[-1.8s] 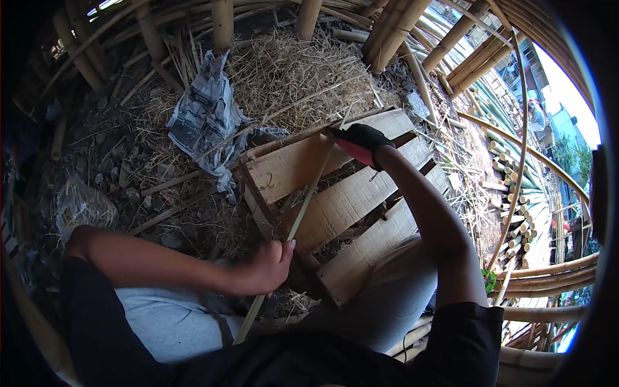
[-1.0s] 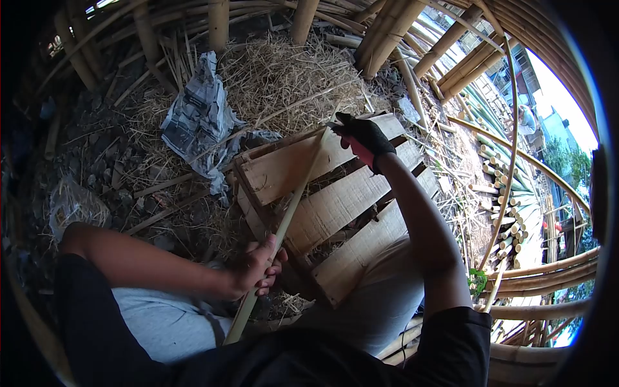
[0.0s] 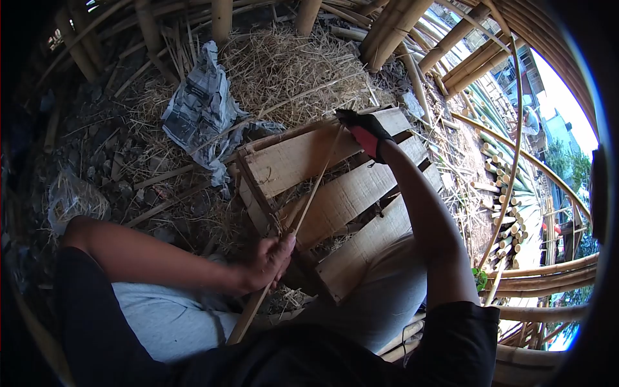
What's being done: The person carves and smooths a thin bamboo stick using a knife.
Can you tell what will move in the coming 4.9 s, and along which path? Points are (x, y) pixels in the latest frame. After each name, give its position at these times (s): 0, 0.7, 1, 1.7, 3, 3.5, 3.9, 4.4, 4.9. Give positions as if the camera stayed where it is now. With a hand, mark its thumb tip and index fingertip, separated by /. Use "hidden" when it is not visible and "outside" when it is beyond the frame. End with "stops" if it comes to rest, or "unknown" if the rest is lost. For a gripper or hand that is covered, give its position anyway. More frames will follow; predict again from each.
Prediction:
thin bamboo stick: (299, 223) (300, 224) (299, 226) (293, 228) (300, 233) (290, 222) (283, 211) (283, 212) (286, 215)
small carving knife: (343, 117) (343, 124) (339, 132) (310, 172) (327, 164) (315, 153) (327, 135) (307, 154) (315, 145)
left hand: (293, 235)/(286, 260) (294, 234)/(288, 259) (293, 233)/(286, 260) (292, 231)/(286, 259) (292, 247)/(281, 272) (280, 227)/(277, 258) (283, 214)/(274, 243) (282, 217)/(275, 245) (289, 222)/(270, 248)
right hand: (344, 118)/(338, 111) (344, 126)/(338, 126) (340, 134)/(333, 130) (316, 178)/(301, 166) (326, 175)/(319, 169) (323, 153)/(310, 152) (329, 135)/(329, 144) (306, 153)/(319, 165) (316, 143)/(331, 157)

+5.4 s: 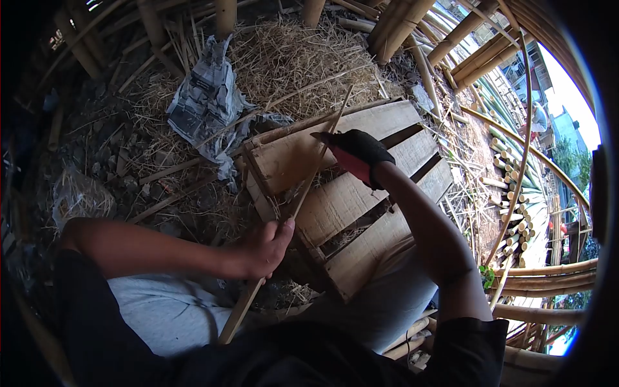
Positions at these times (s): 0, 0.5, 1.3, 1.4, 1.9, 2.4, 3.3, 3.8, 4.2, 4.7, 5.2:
small carving knife: (324, 138) (326, 137) (326, 137) (327, 138) (351, 116) (330, 136) (335, 136) (330, 153) (330, 149) (335, 130) (329, 139)
right hand: (325, 135)/(339, 155) (325, 134)/(338, 148) (319, 133)/(325, 156) (318, 135)/(321, 154) (345, 126)/(347, 133) (341, 141)/(339, 138) (329, 137)/(349, 143) (326, 143)/(344, 148) (327, 147)/(348, 143) (330, 132)/(350, 145) (322, 137)/(334, 156)

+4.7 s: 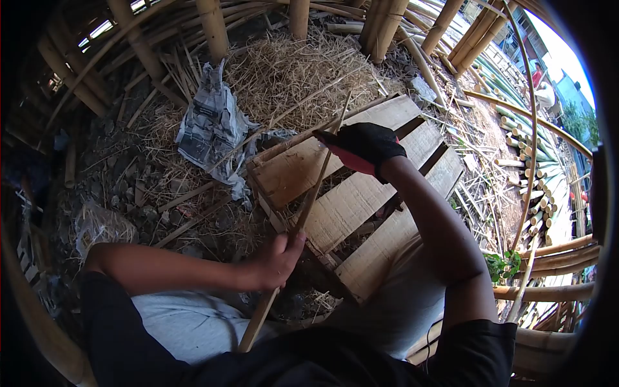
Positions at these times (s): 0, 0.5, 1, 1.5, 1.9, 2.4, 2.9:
thin bamboo stick: (302, 220) (304, 219) (300, 220) (298, 215) (289, 214) (289, 214) (294, 213)
small carving knife: (327, 138) (324, 147) hidden hidden hidden (304, 162) hidden
left hand: (306, 233)/(290, 263) (303, 231)/(292, 259) (299, 229)/(293, 256) (295, 221)/(292, 248) (288, 216)/(287, 243) (288, 218)/(284, 245) (293, 220)/(286, 250)
right hand: (321, 141)/(346, 151) (316, 147)/(333, 163) (310, 142)/(318, 168) (316, 177)/(325, 187) (359, 151)/(352, 164) (295, 175)/(308, 173) (300, 154)/(318, 181)

